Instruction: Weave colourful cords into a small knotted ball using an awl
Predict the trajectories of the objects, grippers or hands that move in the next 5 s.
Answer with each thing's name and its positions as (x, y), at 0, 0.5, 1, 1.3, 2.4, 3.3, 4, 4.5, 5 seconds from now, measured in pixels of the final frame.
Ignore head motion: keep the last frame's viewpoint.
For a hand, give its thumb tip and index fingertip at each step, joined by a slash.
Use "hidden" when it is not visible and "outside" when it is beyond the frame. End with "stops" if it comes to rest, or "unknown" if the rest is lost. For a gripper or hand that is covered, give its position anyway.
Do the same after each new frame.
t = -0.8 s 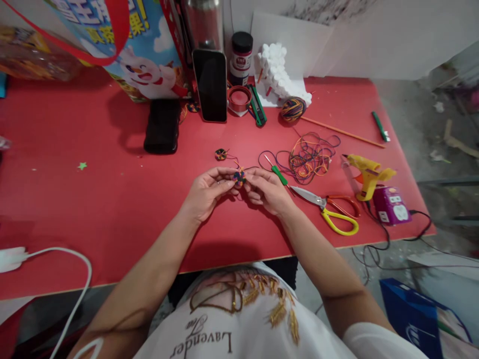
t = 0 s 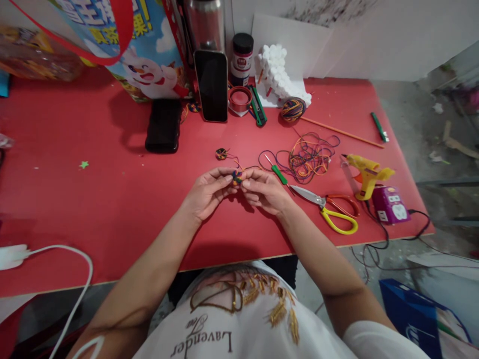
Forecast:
small dark knotted cord ball: (237, 178) (238, 181) (242, 177) (237, 177) (242, 180) (242, 191) (238, 187) (229, 173) (209, 155)
left hand: (237, 179)/(233, 172) (239, 181)/(236, 172) (239, 183)/(238, 170) (237, 180)/(232, 168) (240, 185)/(237, 175) (242, 192)/(237, 194) (236, 176)/(236, 179) (227, 174)/(224, 168) (201, 158)/(201, 156)
right hand: (243, 183)/(243, 180) (242, 185)/(246, 185) (244, 178)/(248, 178) (238, 185)/(241, 179) (239, 184)/(243, 182) (237, 199)/(243, 191) (240, 181)/(243, 179) (243, 170)/(240, 175) (229, 154)/(222, 152)

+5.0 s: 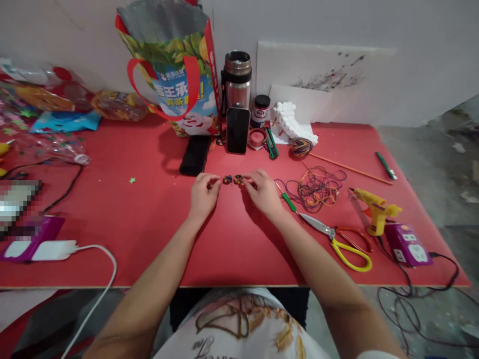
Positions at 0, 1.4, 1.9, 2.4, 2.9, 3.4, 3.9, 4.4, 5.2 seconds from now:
knotted ball with trailing colourful cord: (238, 179) (241, 177) (250, 185) (249, 193) (245, 195) (245, 197) (245, 199) (243, 197) (245, 205)
left hand: (222, 181)/(222, 179) (224, 178)/(225, 173) (248, 186)/(248, 175) (249, 191)/(253, 187) (246, 190)/(254, 192) (248, 188)/(252, 190) (248, 194)/(248, 189) (246, 195)/(245, 188) (247, 206)/(248, 200)
right hand: (245, 180)/(239, 178) (246, 173)/(243, 174) (253, 179)/(251, 177) (260, 188)/(257, 186) (286, 175)/(285, 169) (247, 205)/(247, 184) (253, 198)/(250, 195) (256, 195)/(253, 195) (251, 208)/(246, 198)

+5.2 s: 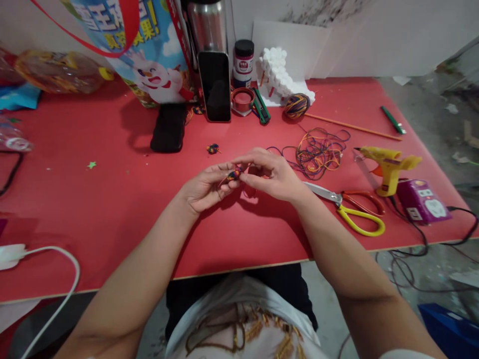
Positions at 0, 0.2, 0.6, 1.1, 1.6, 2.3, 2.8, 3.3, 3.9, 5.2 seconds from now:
knotted ball with trailing colourful cord: (234, 175) (235, 173) (242, 165) (243, 169) (237, 165) (241, 168) (243, 164) (239, 164) (244, 171) (234, 169)
left hand: (237, 176)/(237, 169) (239, 175)/(239, 172) (240, 167)/(235, 162) (243, 173)/(236, 165) (246, 171)/(226, 160) (243, 176)/(245, 178) (241, 174)/(238, 171) (239, 172)/(237, 172) (245, 176)/(248, 175) (234, 163)/(228, 156)
right hand: (241, 177)/(233, 165) (237, 176)/(238, 171) (235, 173)/(245, 167) (247, 160)/(250, 162) (242, 172)/(244, 171) (246, 171)/(243, 170) (251, 164)/(253, 163) (247, 162)/(251, 164) (252, 154)/(257, 156) (242, 174)/(242, 178)

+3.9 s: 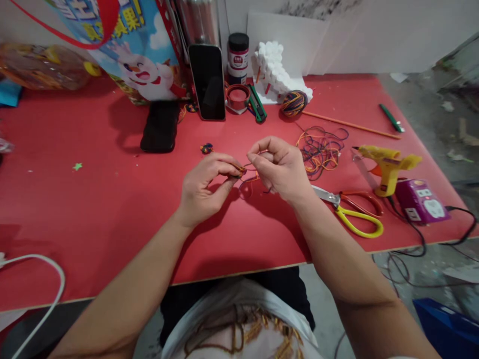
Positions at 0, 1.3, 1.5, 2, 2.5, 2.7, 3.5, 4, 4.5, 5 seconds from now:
knotted ball with trailing colourful cord: (237, 173) (227, 170) (226, 170) (225, 171) (231, 168) (233, 165) (237, 170) (237, 173) (223, 161) (220, 157)
left hand: (239, 178)/(242, 177) (228, 164)/(221, 156) (225, 164)/(219, 154) (223, 164)/(217, 153) (243, 175)/(235, 169) (236, 171)/(233, 170) (240, 175)/(235, 166) (242, 177)/(235, 165) (229, 169)/(221, 161) (224, 166)/(216, 159)
right hand: (246, 154)/(251, 156) (236, 176)/(237, 179) (236, 176)/(237, 179) (236, 175)/(240, 179) (236, 168)/(242, 171) (237, 166)/(242, 169) (240, 165)/(243, 169) (240, 161)/(239, 165) (278, 145)/(270, 126) (288, 174)/(286, 169)

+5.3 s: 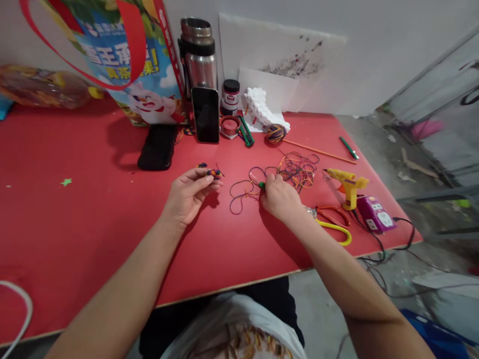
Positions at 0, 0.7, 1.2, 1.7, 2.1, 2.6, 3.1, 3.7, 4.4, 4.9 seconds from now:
knotted ball with trailing colourful cord: (215, 174) (195, 179) (208, 194) (235, 197) (234, 195) (235, 194) (235, 196) (234, 194) (238, 196) (236, 192)
green-handled awl: (263, 185) (289, 170) (243, 186) (259, 176) (261, 176) (258, 177) (263, 175) (266, 172) stops
left hand: (215, 178)/(211, 174) (196, 177)/(193, 178) (211, 187)/(210, 188) (233, 196)/(230, 192) (230, 194)/(234, 185) (235, 196)/(232, 191) (236, 197)/(232, 194) (235, 192)/(231, 190) (240, 195)/(233, 195) (236, 193)/(230, 190)
right hand: (269, 192)/(268, 186) (287, 144)/(286, 161) (224, 190)/(222, 187) (240, 175)/(245, 181) (238, 173)/(243, 181) (235, 177)/(238, 178) (240, 173)/(242, 175) (244, 171)/(246, 172) (244, 169)/(247, 172) (246, 172)/(246, 168)

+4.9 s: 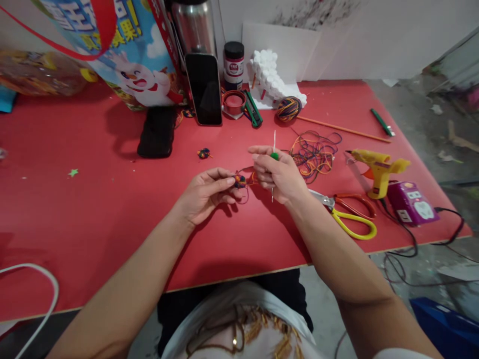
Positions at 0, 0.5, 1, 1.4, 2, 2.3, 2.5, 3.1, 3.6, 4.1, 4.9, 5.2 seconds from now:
knotted ball with trailing colourful cord: (239, 181) (232, 177) (233, 177) (237, 173) (234, 174) (235, 176) (233, 176) (235, 179) (237, 185) (240, 190) (234, 192) (234, 188)
green-handled awl: (275, 157) (260, 168) (259, 167) (261, 165) (260, 166) (261, 165) (262, 166) (261, 170) (268, 167) stops
left hand: (240, 182)/(233, 179) (234, 176)/(229, 171) (232, 176)/(228, 169) (236, 179)/(229, 176) (230, 172)/(231, 177) (233, 178)/(229, 176) (233, 175)/(231, 174) (234, 178)/(229, 174) (237, 184)/(232, 180) (241, 187)/(238, 184) (239, 186)/(234, 184) (239, 183)/(234, 181)
right hand: (251, 157)/(252, 152) (230, 178)/(239, 173) (236, 178)/(243, 174) (241, 172)/(249, 171) (239, 170)/(251, 173) (240, 173)/(246, 171) (237, 175)/(245, 173) (237, 182)/(241, 173) (240, 175)/(244, 176) (236, 175)/(242, 178) (244, 168)/(243, 174) (242, 167)/(241, 173)

